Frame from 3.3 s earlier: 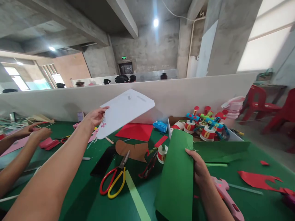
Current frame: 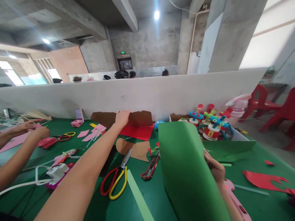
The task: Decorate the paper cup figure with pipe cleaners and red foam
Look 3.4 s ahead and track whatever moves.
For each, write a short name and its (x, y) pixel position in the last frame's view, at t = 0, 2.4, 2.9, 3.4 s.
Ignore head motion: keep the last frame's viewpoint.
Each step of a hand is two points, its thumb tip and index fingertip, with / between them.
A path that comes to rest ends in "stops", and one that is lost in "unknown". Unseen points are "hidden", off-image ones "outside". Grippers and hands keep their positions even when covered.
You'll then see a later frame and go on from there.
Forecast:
green paper sheet: (190, 172) hidden (199, 179) (185, 197)
large cardboard sheet, white on one side and brown on the other: (122, 120) (137, 111) stops
small curved brown cardboard cutout: (134, 149) (131, 125) (140, 124) (138, 133)
left hand: (125, 117)/(130, 114) (133, 125)/(132, 123) (137, 116)/(138, 115) (156, 176)/(168, 170)

